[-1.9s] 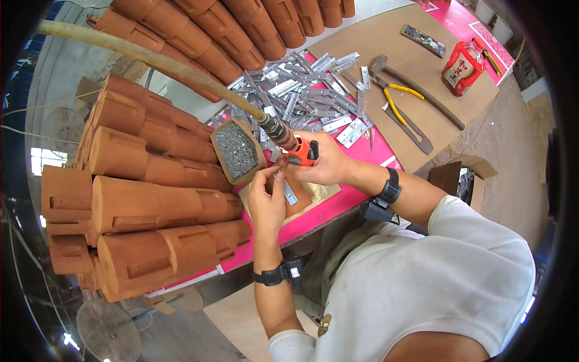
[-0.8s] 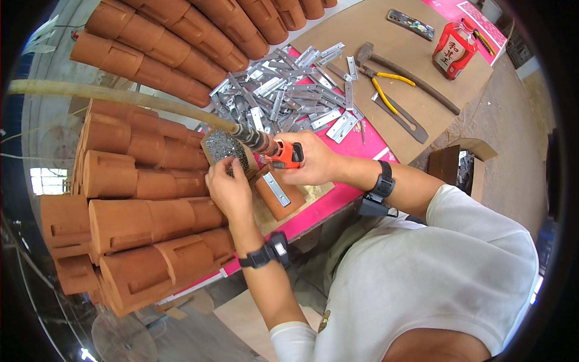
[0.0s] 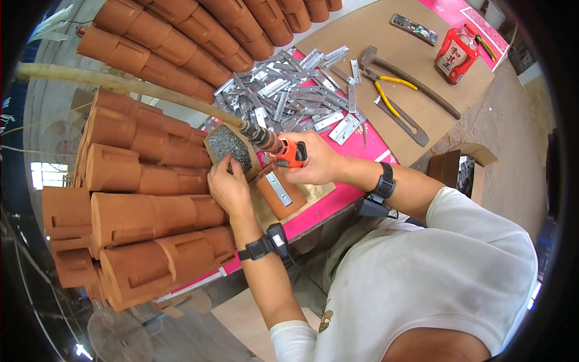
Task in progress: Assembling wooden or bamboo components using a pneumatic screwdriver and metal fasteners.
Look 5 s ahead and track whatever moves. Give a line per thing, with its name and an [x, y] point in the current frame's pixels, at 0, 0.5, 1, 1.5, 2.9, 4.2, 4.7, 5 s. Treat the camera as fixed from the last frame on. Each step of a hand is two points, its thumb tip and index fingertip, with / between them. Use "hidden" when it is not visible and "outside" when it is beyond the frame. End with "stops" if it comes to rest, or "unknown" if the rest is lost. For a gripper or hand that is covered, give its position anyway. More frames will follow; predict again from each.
orange pneumatic screwdriver: [286, 151] [285, 153] [279, 141] [222, 150] [256, 160] [255, 138] [257, 140] [244, 146]
brown slotted wooden cylinder: [281, 193] [281, 193] [281, 193] [281, 193] [281, 193] [276, 197] [263, 200] [263, 225]
left hand: [233, 160]/[227, 157] [226, 159]/[227, 155] [254, 198]/[254, 184] [286, 211]/[287, 204] [296, 200]/[291, 199] [284, 185]/[269, 174] [285, 191]/[263, 177] [270, 215]/[256, 204]
right hand: [283, 174]/[271, 158] [282, 173]/[274, 161] [270, 169]/[262, 156] [213, 195]/[209, 186] [240, 196]/[230, 182] [239, 168]/[231, 153] [240, 166]/[237, 158] [232, 172]/[225, 159]

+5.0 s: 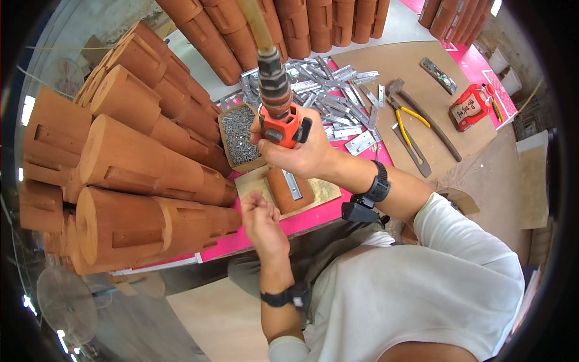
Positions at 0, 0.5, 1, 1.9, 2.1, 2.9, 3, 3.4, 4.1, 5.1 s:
orange pneumatic screwdriver: [281, 123] [292, 126] [298, 128] [298, 150] [309, 156] [293, 141] [294, 141] [292, 143] [306, 133] [325, 140]
brown slotted wooden cylinder: [290, 188] [290, 188] [290, 188] [290, 188] [290, 191] [290, 196] [290, 196] [286, 196] [291, 189] [303, 181]
silver metal bracket strip: [291, 184] [291, 184] hidden hidden hidden hidden hidden [296, 195] [290, 181] [290, 182]
left hand: [270, 206]/[259, 191] [270, 223]/[271, 215] [289, 220]/[290, 211] [303, 220]/[299, 214] [307, 215]/[300, 213] [298, 193]/[291, 188] [299, 193]/[291, 187] [316, 201]/[271, 179] [316, 201]/[270, 178] [286, 212]/[265, 165]
right hand: [260, 146]/[257, 130] [278, 158]/[271, 146] [277, 170]/[271, 159] [276, 198]/[264, 178] [281, 199]/[271, 180] [271, 167]/[263, 152] [271, 167]/[263, 151] [267, 172]/[261, 150] [287, 156]/[285, 141] [314, 158]/[315, 143]

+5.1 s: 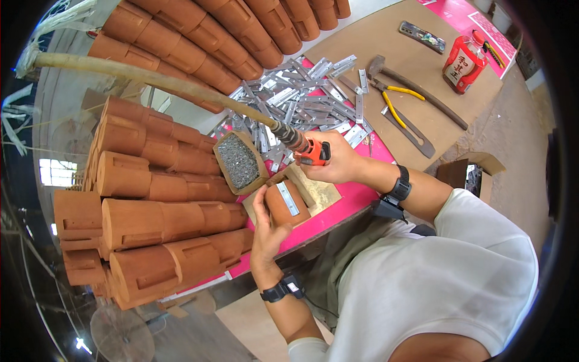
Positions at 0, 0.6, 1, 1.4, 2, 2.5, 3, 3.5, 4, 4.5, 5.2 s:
orange pneumatic screwdriver: [309, 151] [319, 143] [332, 116] [326, 109] [326, 121] [322, 130] [314, 137] [310, 140] [302, 145] [307, 148] [319, 148]
brown slotted wooden cylinder: [287, 204] [302, 243] [273, 296] [271, 335] [285, 331] [277, 341] stops
brown slotted wooden cylinder: [145, 273] [145, 273] [145, 273] [145, 273] [145, 273] [145, 273] [139, 275] [136, 289] [284, 210] [290, 201] [274, 198]
silver metal bracket strip: [288, 198] [328, 238] [298, 281] [279, 324] [293, 324] hidden hidden hidden hidden hidden hidden
left hand: [291, 225]/[264, 186] [324, 248]/[274, 229] [289, 294]/[253, 293] [277, 327]/[266, 338] [290, 328]/[279, 338] [253, 323]/[237, 333] [164, 265]/[114, 277] [161, 281]/[129, 295] [295, 222]/[309, 205] [307, 214]/[262, 186] [301, 166]/[276, 138]
right hand: [303, 172]/[301, 157] [308, 162]/[300, 148] [321, 135]/[316, 125] [318, 128]/[313, 120] [316, 136]/[313, 128] [311, 147]/[309, 140] [305, 154]/[303, 145] [304, 158]/[301, 149] [301, 164]/[297, 153] [302, 168]/[298, 156] [309, 167]/[304, 154]

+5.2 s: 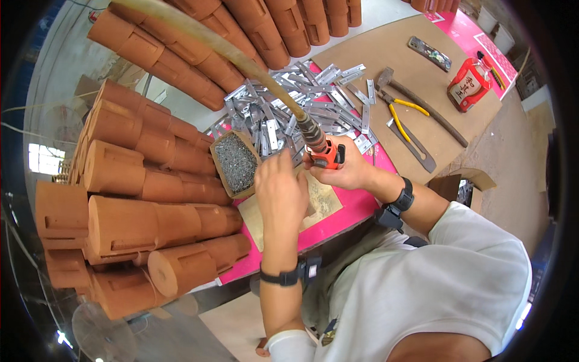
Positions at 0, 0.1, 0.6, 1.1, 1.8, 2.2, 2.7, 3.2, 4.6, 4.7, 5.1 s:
orange pneumatic screwdriver: [325, 155] [325, 156] [325, 156] [320, 156] [324, 141] [340, 159] [335, 160] [338, 158] [338, 159] [340, 157] [325, 148]
silver metal bracket strip: hidden hidden hidden [286, 177] [293, 159] [296, 149] [266, 187] [273, 193] [281, 201] stops
left hand: [302, 172]/[280, 141] [310, 176]/[302, 147] [302, 155]/[294, 148] [288, 202]/[282, 204] [311, 167]/[307, 164] [313, 167]/[301, 146] [260, 180]/[250, 164] [271, 187]/[267, 170] [238, 170]/[233, 172] [245, 180]/[242, 180] [291, 228]/[288, 218]
right hand: [313, 174]/[309, 160] [315, 175]/[310, 161] [314, 176]/[308, 161] [312, 176]/[307, 163] [315, 167]/[313, 152] [331, 178]/[324, 162] [326, 180]/[320, 164] [325, 178]/[320, 164] [326, 179]/[318, 165] [328, 177]/[320, 163] [299, 188]/[288, 168]

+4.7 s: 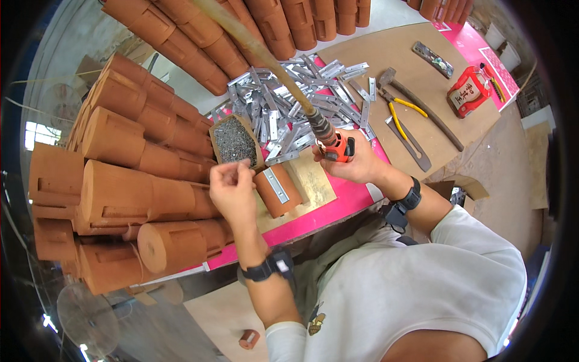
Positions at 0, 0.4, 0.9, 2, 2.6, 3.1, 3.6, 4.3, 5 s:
orange pneumatic screwdriver: [337, 148] [324, 129] [290, 150] [280, 146] [282, 148] [283, 163] [283, 159] [295, 165] [294, 125]
silver metal bracket strip: [276, 186] [276, 186] hidden [274, 183] [277, 185] [283, 196] [281, 192] [277, 185] [277, 185]
left hand: [241, 164]/[238, 164] [283, 214]/[281, 204] [298, 213]/[294, 213] [287, 193]/[278, 188] [288, 194]/[281, 190] [309, 200]/[258, 184] [246, 165]/[236, 157] [237, 155]/[233, 157] [267, 199]/[258, 189]
right hand: [323, 165]/[317, 152] [297, 167]/[287, 147] [268, 196]/[256, 182] [256, 175]/[245, 157] [257, 177]/[248, 158] [261, 186]/[258, 178] [271, 180]/[262, 155] [291, 189]/[281, 168] [272, 160]/[268, 146]

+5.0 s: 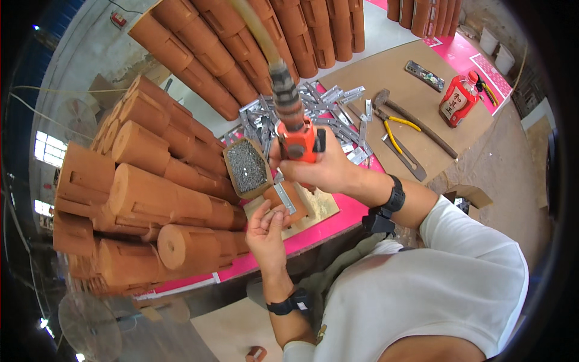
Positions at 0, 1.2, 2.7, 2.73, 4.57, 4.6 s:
orange pneumatic screwdriver: [298, 141] [266, 157] [279, 150] [279, 151] [285, 148] [287, 147]
left hand: [276, 211]/[268, 203] [289, 202]/[283, 201] [285, 193]/[279, 189] [285, 193]/[279, 189] [293, 191]/[280, 183] [293, 193]/[280, 182]
right hand: [280, 171]/[276, 159] [249, 185]/[248, 177] [261, 171]/[254, 159] [261, 171]/[254, 159] [269, 164]/[264, 153] [268, 165]/[262, 153]

